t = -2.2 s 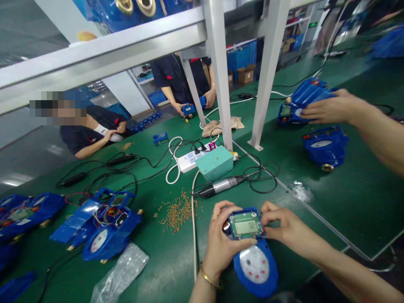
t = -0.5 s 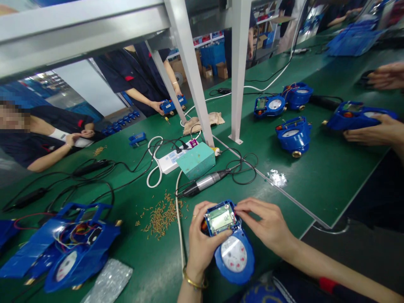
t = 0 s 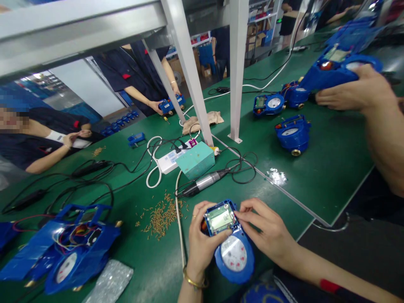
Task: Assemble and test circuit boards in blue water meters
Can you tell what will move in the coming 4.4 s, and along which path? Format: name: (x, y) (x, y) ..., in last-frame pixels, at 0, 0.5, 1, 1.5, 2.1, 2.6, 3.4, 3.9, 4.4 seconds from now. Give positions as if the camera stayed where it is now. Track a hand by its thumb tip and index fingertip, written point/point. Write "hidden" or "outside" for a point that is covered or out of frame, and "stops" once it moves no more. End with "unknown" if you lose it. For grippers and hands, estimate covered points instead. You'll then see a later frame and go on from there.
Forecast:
blue water meter: (230, 241) (230, 242) (232, 243) (231, 243) (232, 245) (231, 244) (238, 249) (241, 250) (243, 246)
LCD circuit board in blue holder: (221, 219) (220, 221) (223, 221) (223, 221) (225, 222) (223, 222) (229, 225) (233, 225) (236, 221)
left hand: (233, 228)/(218, 208) (231, 229)/(216, 209) (235, 229)/(221, 210) (237, 231)/(220, 209) (239, 233)/(221, 209) (237, 232)/(220, 209) (244, 235)/(223, 209) (246, 247)/(226, 210) (246, 242)/(227, 208)
right hand: (242, 217)/(234, 218) (243, 220)/(235, 223) (232, 219)/(243, 231) (233, 218)/(238, 225) (242, 225)/(238, 225) (241, 229)/(234, 223) (243, 227)/(241, 222) (243, 224)/(248, 225) (249, 220)/(249, 219)

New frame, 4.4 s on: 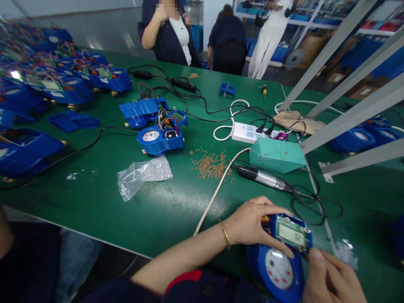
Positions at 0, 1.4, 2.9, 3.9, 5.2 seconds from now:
left hand: (294, 260)/(299, 219) (298, 264)/(298, 207) (293, 258)/(279, 233) (289, 241)/(278, 245) (289, 240)/(283, 241)
right hand: (312, 250)/(304, 246) (292, 242)/(302, 211) (296, 243)/(307, 214) stops

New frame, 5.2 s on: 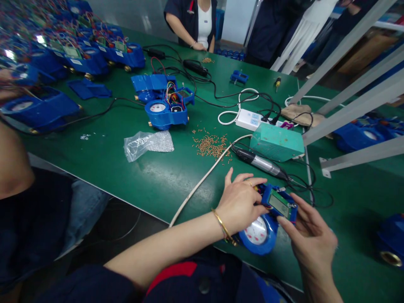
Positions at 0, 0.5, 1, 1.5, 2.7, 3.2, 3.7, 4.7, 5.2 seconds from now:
left hand: (269, 210)/(263, 211) (260, 203)/(260, 207) (259, 198)/(259, 199) (259, 195)/(258, 201) (259, 206)/(258, 203) (263, 210)/(260, 216) (262, 209)/(261, 206) (261, 205)/(260, 206) (266, 216)/(258, 211)

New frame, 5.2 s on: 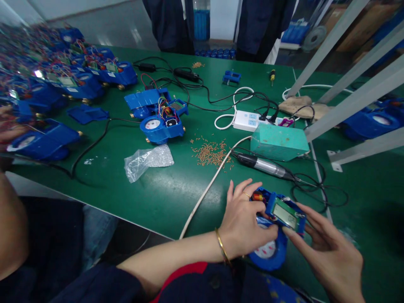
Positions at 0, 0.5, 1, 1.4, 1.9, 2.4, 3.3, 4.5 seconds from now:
blue water meter: (267, 231) (266, 228) (263, 227) (263, 228) (263, 229) (264, 225) (267, 224) (270, 223)
LCD circuit board in blue holder: (286, 215) (286, 214) (285, 214) (283, 214) (282, 216) (280, 213) (277, 210) (280, 208)
left hand: (275, 228)/(267, 223) (277, 219)/(264, 220) (268, 215)/(277, 197) (264, 202)/(276, 197) (262, 213)/(275, 199) (277, 224)/(289, 197) (270, 219)/(287, 199) (278, 224)/(284, 198)
right hand: (284, 227)/(297, 205) (285, 226)/(297, 204) (285, 226)/(296, 205) (285, 226)/(294, 203) (284, 228)/(291, 206) (281, 228)/(288, 206) (289, 228)/(292, 202) (300, 232)/(297, 228)

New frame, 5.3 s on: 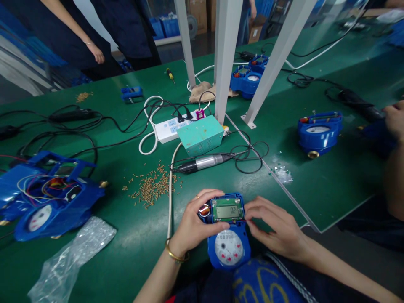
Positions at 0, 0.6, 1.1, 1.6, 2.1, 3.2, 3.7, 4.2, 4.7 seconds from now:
right hand: (249, 218)/(244, 221) (249, 217)/(243, 216) (263, 218)/(252, 208) (249, 215)/(245, 218) (253, 224)/(244, 217) (246, 215)/(248, 215) (247, 215)/(244, 219) (251, 215)/(244, 219) (256, 219)/(244, 213)

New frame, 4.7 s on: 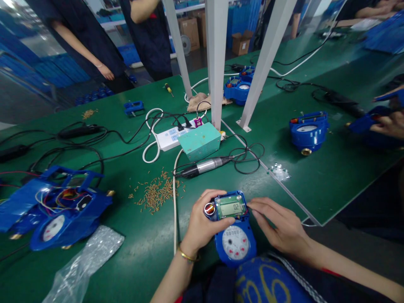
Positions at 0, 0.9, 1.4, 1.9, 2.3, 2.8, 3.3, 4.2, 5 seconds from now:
blue water meter: (233, 229) (232, 229) (232, 228) (234, 230) (234, 234) (234, 235) (235, 234) (230, 235) (232, 243)
LCD circuit board in blue holder: (230, 207) (229, 208) (230, 207) (231, 207) (230, 211) (230, 211) (230, 211) (233, 224) (230, 222)
left hand: (236, 219)/(227, 195) (235, 220)/(227, 195) (235, 220)/(227, 195) (237, 221)/(229, 195) (235, 224)/(227, 198) (236, 225)/(226, 200) (236, 225)/(227, 200) (243, 244)/(231, 206) (239, 242)/(228, 205)
right hand: (256, 213)/(245, 208) (251, 212)/(246, 214) (249, 213)/(249, 218) (242, 210)/(246, 201) (249, 214)/(248, 214) (258, 227)/(243, 215) (257, 227)/(247, 214) (215, 172)/(210, 168) (186, 193)/(185, 193)

